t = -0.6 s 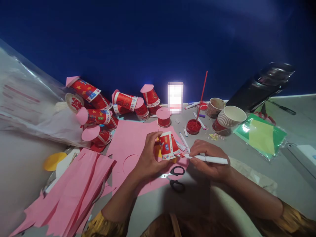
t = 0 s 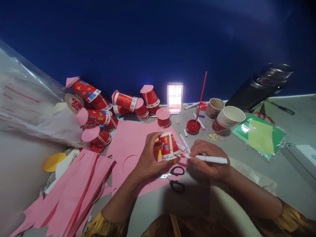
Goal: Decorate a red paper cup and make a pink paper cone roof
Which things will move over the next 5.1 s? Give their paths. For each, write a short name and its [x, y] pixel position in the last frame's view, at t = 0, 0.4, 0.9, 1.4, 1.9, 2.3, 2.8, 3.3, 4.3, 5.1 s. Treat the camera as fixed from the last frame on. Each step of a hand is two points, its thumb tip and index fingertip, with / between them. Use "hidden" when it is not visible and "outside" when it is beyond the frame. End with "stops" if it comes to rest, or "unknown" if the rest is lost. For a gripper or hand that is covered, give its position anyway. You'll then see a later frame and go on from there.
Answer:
decorated red paper cup: [167, 146] [168, 146] [169, 144] [170, 144] [170, 144] [170, 144] [169, 143] [168, 140] [168, 141] [176, 148]
white acrylic marker with red tip: [203, 159] [204, 157] [210, 150] [211, 151] [206, 153] [209, 151] [211, 147] [210, 150] [209, 149] [190, 140]
left hand: [175, 160]/[164, 134] [174, 160]/[164, 135] [174, 158]/[163, 134] [172, 157]/[162, 133] [172, 158]/[162, 133] [172, 158]/[162, 133] [173, 155]/[162, 132] [169, 153]/[159, 130] [170, 153]/[159, 130] [176, 166]/[170, 135]
right hand: [191, 157]/[190, 159] [191, 156]/[190, 158] [198, 148]/[198, 151] [198, 149]/[198, 151] [195, 152]/[194, 154] [198, 149]/[197, 153] [200, 145]/[200, 148] [198, 149]/[198, 148] [198, 148]/[197, 149] [182, 169]/[182, 131]

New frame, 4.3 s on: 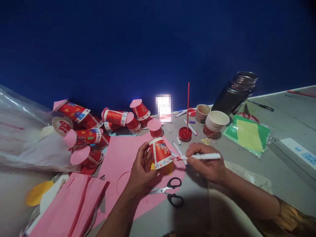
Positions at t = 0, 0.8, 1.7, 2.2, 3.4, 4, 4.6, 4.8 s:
decorated red paper cup: [160, 153] [168, 160] [162, 162] [162, 162] [162, 161] stops
white acrylic marker with red tip: [198, 157] [182, 150] [201, 170] [194, 172] [196, 166] [194, 168] [199, 162] [200, 160]
left hand: [163, 166]/[151, 143] [169, 180]/[163, 147] [168, 176]/[159, 148] [170, 177]/[158, 148] [171, 175]/[158, 148] [171, 175]/[159, 149] [172, 175]/[160, 149] [171, 173]/[157, 148]
right hand: [188, 157]/[187, 159] [176, 182]/[172, 141] [187, 170]/[179, 170] [183, 173]/[183, 177] [186, 164]/[187, 170] [183, 168]/[185, 173] [188, 162]/[189, 167] [189, 160]/[190, 164]

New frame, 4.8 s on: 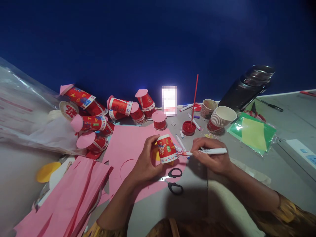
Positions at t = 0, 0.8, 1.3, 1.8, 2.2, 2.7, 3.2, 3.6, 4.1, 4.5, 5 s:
decorated red paper cup: [166, 149] [167, 149] [167, 149] [167, 146] [166, 147] [166, 148] [166, 148] [166, 148] [166, 149] [168, 153] [173, 151]
white acrylic marker with red tip: [204, 152] [203, 154] [202, 153] [204, 151] [202, 152] [202, 156] [203, 154] [202, 155] [201, 148] [186, 143] [188, 143]
left hand: [173, 162]/[161, 138] [167, 163]/[160, 137] [165, 163]/[159, 137] [163, 162]/[159, 136] [163, 162]/[158, 137] [166, 162]/[160, 137] [166, 162]/[160, 138] [167, 162]/[161, 137] [170, 162]/[160, 137] [169, 165]/[163, 139] [174, 171]/[163, 136]
right hand: [193, 151]/[194, 155] [192, 153]/[193, 157] [191, 152]/[193, 158] [194, 150]/[194, 151] [192, 153]/[192, 153] [191, 157]/[190, 159] [192, 154]/[193, 156] [192, 156]/[190, 157] [191, 148]/[187, 146] [178, 166]/[176, 136] [182, 165]/[178, 133]

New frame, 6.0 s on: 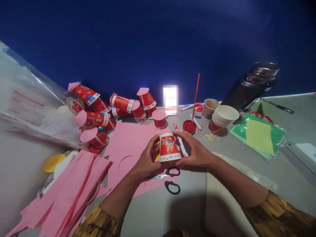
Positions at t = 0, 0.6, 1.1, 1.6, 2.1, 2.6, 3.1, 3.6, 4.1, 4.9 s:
decorated red paper cup: [169, 147] [170, 147] [155, 141] [151, 137] [162, 145] [166, 150] [166, 154] [163, 152] [152, 140] [152, 142]
white acrylic marker with red tip: [180, 140] [182, 141] [181, 139] [179, 140] [178, 139] [179, 142] [179, 144] [179, 142] [183, 132] [176, 145]
left hand: [173, 165]/[164, 137] [171, 163]/[162, 138] [163, 151]/[149, 128] [155, 148]/[144, 130] [160, 161]/[158, 135] [167, 173]/[159, 135] [165, 170]/[161, 138] [163, 165]/[158, 137] [154, 148]/[145, 132] [155, 150]/[141, 134]
right hand: [175, 166]/[172, 133] [176, 157]/[173, 132] [178, 153]/[174, 130] [177, 156]/[172, 134] [174, 172]/[173, 133] [171, 167]/[172, 133] [171, 174]/[170, 135] [173, 168]/[172, 134] [180, 145]/[176, 137] [171, 152]/[174, 152]

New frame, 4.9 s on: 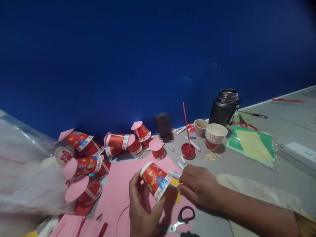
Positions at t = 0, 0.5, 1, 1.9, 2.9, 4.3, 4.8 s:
white acrylic marker with red tip: [182, 176] [179, 191] stops
white marker with blue end: [181, 166] [181, 167] [181, 165] [192, 164] [165, 113] hidden [168, 109]
left hand: [161, 189]/[142, 172] [160, 184]/[142, 170] [158, 184]/[141, 169] [159, 185]/[144, 169] [159, 185]/[144, 169] [163, 185]/[146, 169] [161, 183]/[145, 169]
right hand: [179, 187]/[182, 186] [190, 180]/[188, 176] [188, 186]/[175, 171] [186, 163]/[184, 166] [164, 118]/[170, 116] unknown

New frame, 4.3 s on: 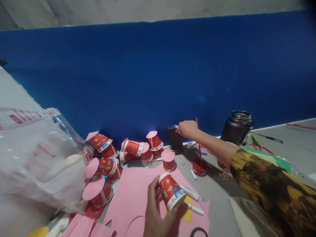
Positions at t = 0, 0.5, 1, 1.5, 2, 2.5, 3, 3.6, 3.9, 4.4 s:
decorated red paper cup: [171, 191] [169, 190] [171, 188] [181, 197] [185, 200] [183, 198] [186, 202] [186, 203] stops
white marker with blue end: hidden [183, 122] [219, 183] [216, 181] [212, 181] [210, 180] [211, 184] stops
left hand: [178, 196]/[160, 178] [177, 193]/[158, 177] [177, 204]/[161, 178] [184, 217]/[172, 179] [187, 222]/[176, 181] [188, 222]/[173, 180] [189, 225]/[175, 182] [188, 228]/[175, 183] [189, 227]/[176, 183] [191, 228]/[176, 184]

